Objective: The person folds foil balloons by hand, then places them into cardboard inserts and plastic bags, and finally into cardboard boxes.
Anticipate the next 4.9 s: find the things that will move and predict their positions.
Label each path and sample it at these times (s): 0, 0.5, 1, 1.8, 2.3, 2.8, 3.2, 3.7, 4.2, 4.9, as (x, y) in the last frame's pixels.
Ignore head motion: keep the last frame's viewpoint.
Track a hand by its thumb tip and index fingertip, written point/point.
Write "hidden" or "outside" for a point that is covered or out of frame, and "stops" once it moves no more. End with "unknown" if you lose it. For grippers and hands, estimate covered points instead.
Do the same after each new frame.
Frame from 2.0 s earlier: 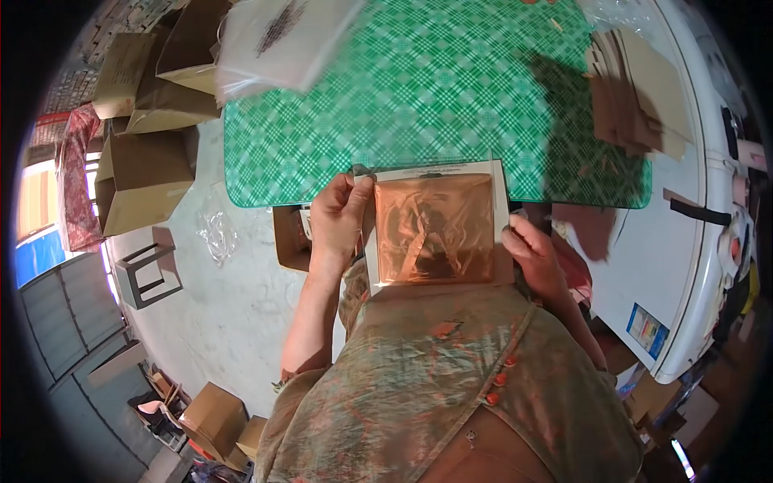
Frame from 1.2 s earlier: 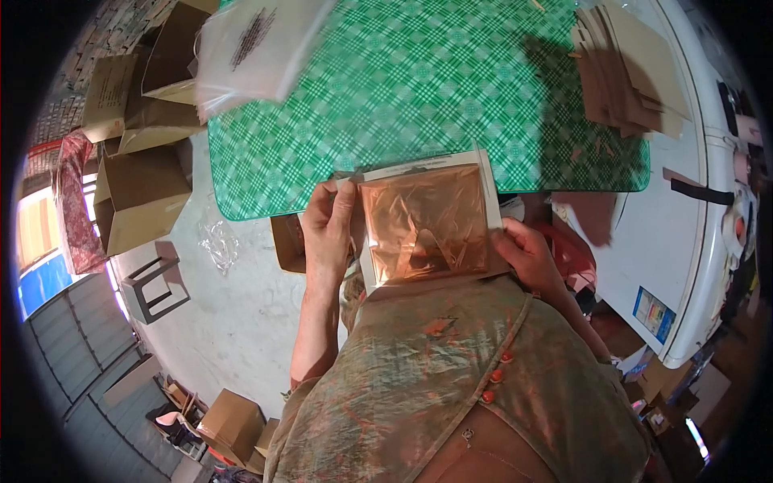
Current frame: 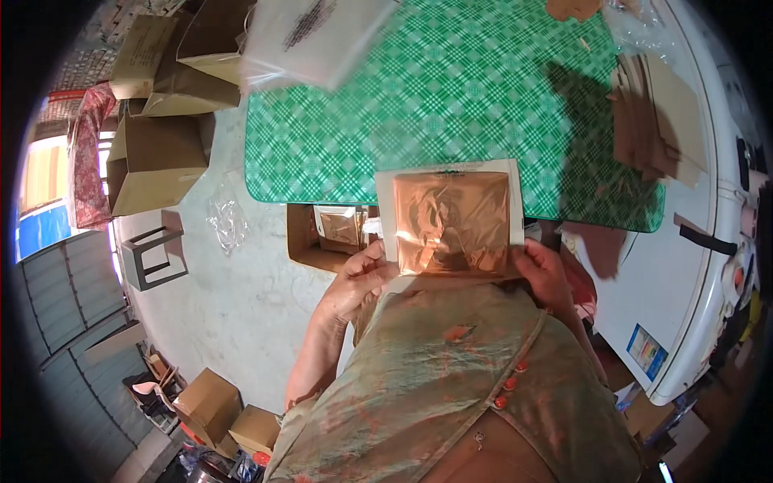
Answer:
bagged copper foil balloon with cardboard insert: (452, 222) (454, 199) (453, 179) (436, 174) (434, 171) (443, 173) (443, 172) (443, 181) (449, 177) (455, 196)
left hand: (390, 269)/(399, 251) (385, 240)/(396, 228) (405, 234)/(405, 204) (393, 228)/(397, 215) (392, 225)/(395, 212) (396, 225)/(399, 212) (397, 224)/(400, 210) (398, 231)/(401, 218) (400, 233)/(409, 223) (397, 244)/(410, 236)
right hand: (513, 250)/(500, 248) (517, 229)/(506, 239) (517, 212)/(510, 236) (458, 92)/(462, 86) (442, 89)/(461, 89) (445, 77)/(445, 78) (430, 83)/(439, 84) (513, 164)/(516, 151) (516, 234)/(500, 230) (512, 235)/(500, 232)

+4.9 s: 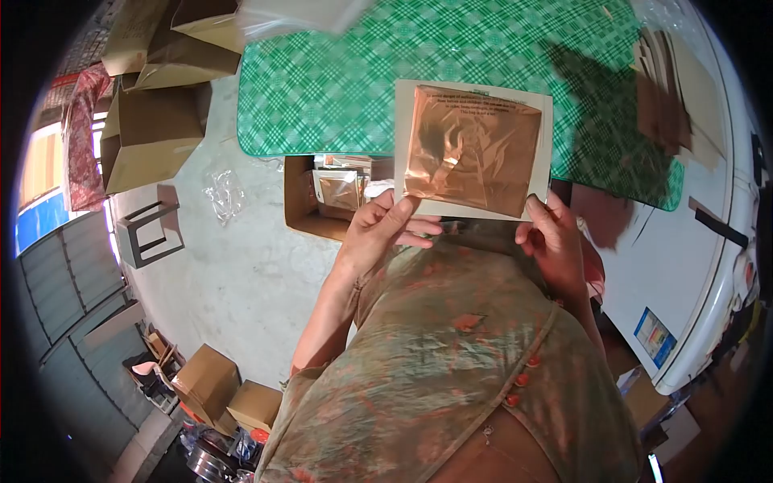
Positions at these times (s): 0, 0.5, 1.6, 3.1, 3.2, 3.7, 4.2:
bagged copper foil balloon with cardboard insert: (472, 150) (470, 151) (467, 125) (473, 138) (473, 138) (471, 132) (467, 126)
left hand: (407, 200)/(420, 193) (413, 206)/(420, 190) (415, 189)/(423, 182) (418, 205)/(420, 179) (418, 206)/(419, 176) (428, 199)/(418, 164) (426, 191)/(417, 171)
right hand: (535, 196)/(520, 193) (534, 194)/(519, 203) (527, 203)/(557, 176) (539, 199)/(527, 194) (536, 198)/(525, 192) (524, 196)/(522, 184) (526, 187)/(520, 183)

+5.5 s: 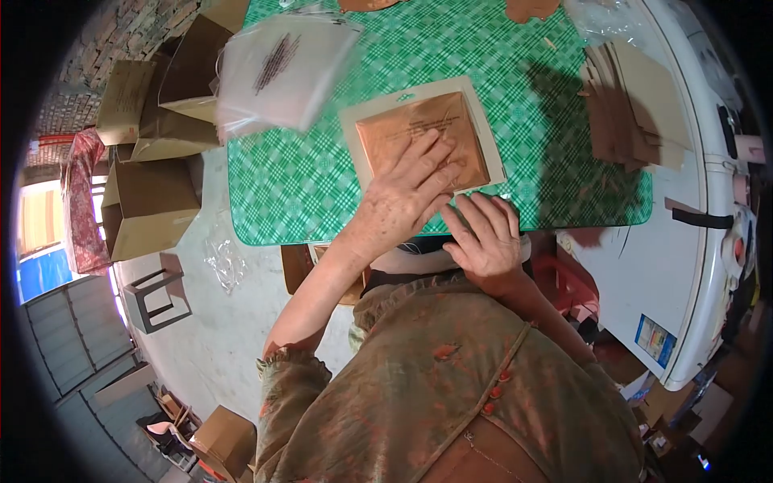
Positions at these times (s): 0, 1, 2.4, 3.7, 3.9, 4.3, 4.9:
bagged copper foil balloon with cardboard insert: (422, 142) (426, 139) (428, 149) (428, 182) (427, 187) (425, 184) (423, 181)
left hand: (446, 197)/(459, 164) (459, 199)/(477, 158) (465, 216)/(482, 172) (403, 256)/(420, 236) (404, 254)/(416, 240) (399, 238)/(393, 233) (388, 221)/(391, 208)
right hand: (451, 246)/(448, 211) (478, 234)/(489, 196) (513, 218)/(516, 212) (509, 246)/(500, 224) (498, 250)/(492, 237) (496, 231)/(502, 228) (502, 214)/(502, 200)

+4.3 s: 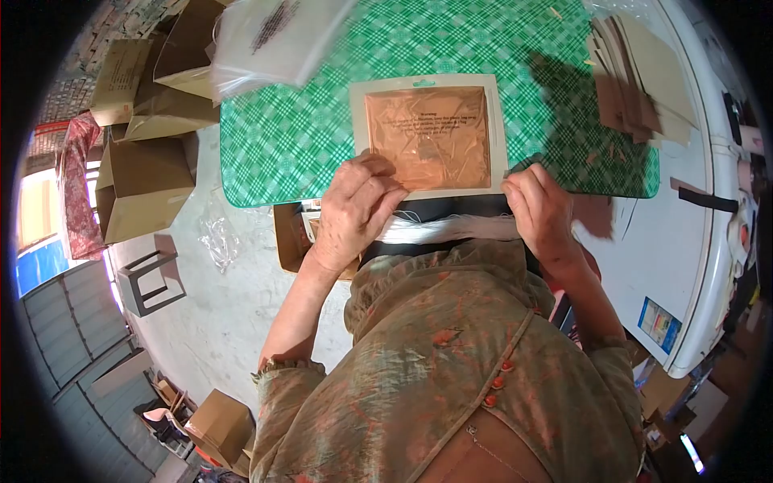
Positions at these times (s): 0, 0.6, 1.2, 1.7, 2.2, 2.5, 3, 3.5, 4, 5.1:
bagged copper foil balloon with cardboard insert: (428, 136) (425, 134) (422, 140) (297, 224) (304, 247) (264, 240) (165, 220) (192, 231) (310, 243) hidden
left hand: (399, 194)/(392, 187) (388, 177)/(391, 160) (377, 204)/(382, 205) (304, 252)/(312, 254) (294, 247)/(299, 252) (260, 251)/(266, 253) (162, 295)/(155, 271) (202, 286)/(202, 276) (280, 264)/(295, 263) outside
right hand: (504, 189)/(510, 185) (509, 173)/(510, 157) (505, 171)/(501, 154) (501, 91)/(506, 86) outside outside (206, 124)/(187, 62) (336, 99)/(346, 119) outside outside

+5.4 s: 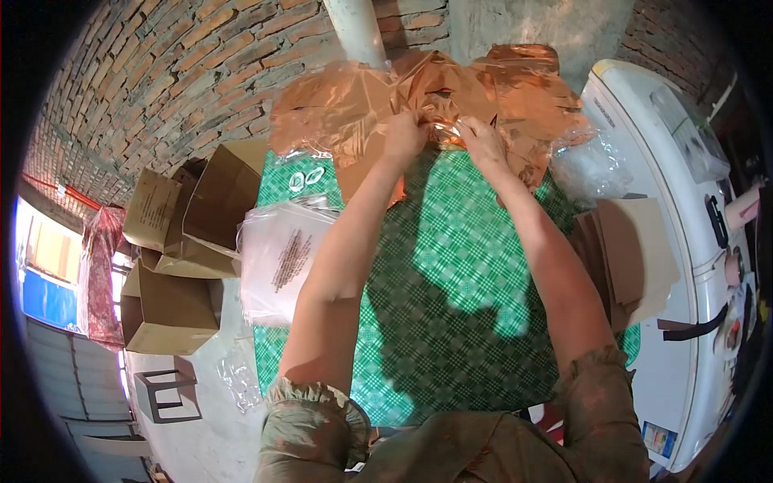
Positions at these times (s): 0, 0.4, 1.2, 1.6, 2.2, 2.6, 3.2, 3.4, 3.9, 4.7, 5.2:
copper foil letter A balloon: (440, 94) (453, 89) (407, 16) (290, 9) (417, 309) (450, 345) (468, 324) (469, 325) (427, 316) stops
copper foil letter balloon: (348, 115) (348, 115) (348, 115) (348, 115) (348, 115) (348, 115) (348, 115) (348, 115) (348, 115) (348, 115) (353, 129)
left hand: (430, 125)/(427, 121) (420, 106)/(416, 114) outside (171, 19)/(188, 10) (402, 413)/(402, 407) (418, 442)/(416, 414) (403, 322)/(393, 302) (407, 324)/(405, 318) (367, 320)/(342, 296) (420, 333)/(399, 292) (380, 225)/(373, 199)
right hand: (456, 126)/(465, 132) (436, 139)/(439, 136) (414, 134)/(423, 105) (415, 110)/(421, 89) (516, 227)/(500, 210) (493, 332)/(505, 294) (486, 336)/(501, 297) (482, 337)/(496, 298) (444, 328)/(453, 285) (510, 451)/(507, 452) unknown

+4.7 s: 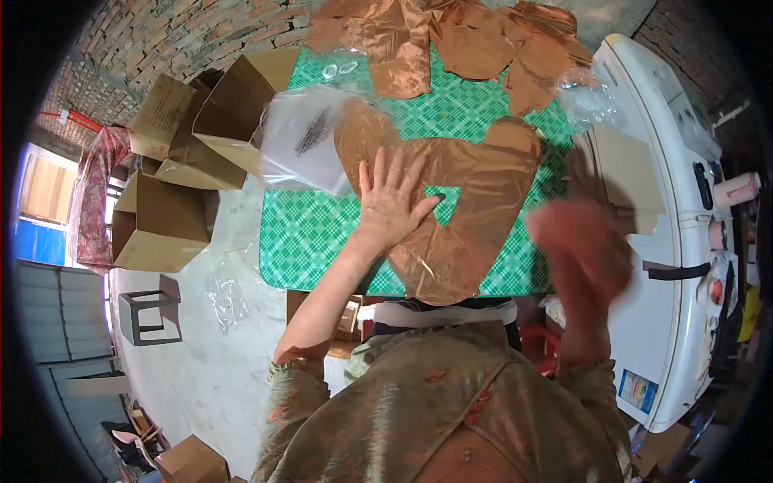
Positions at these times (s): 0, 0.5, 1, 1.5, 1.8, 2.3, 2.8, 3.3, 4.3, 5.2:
copper foil letter balloon: (390, 42) (387, 39) (387, 35) (386, 32) (389, 34) (388, 35) (387, 35) (388, 35) (382, 19) (194, 27)
left hand: (433, 197)/(419, 155) (407, 105)/(403, 84) (402, 92)/(399, 89) (400, 85)/(393, 80) (401, 85)/(391, 82) (395, 73)/(389, 77) (394, 72)/(388, 78) (392, 71)/(388, 78) (388, 41)/(380, 35) (135, 3)/outside

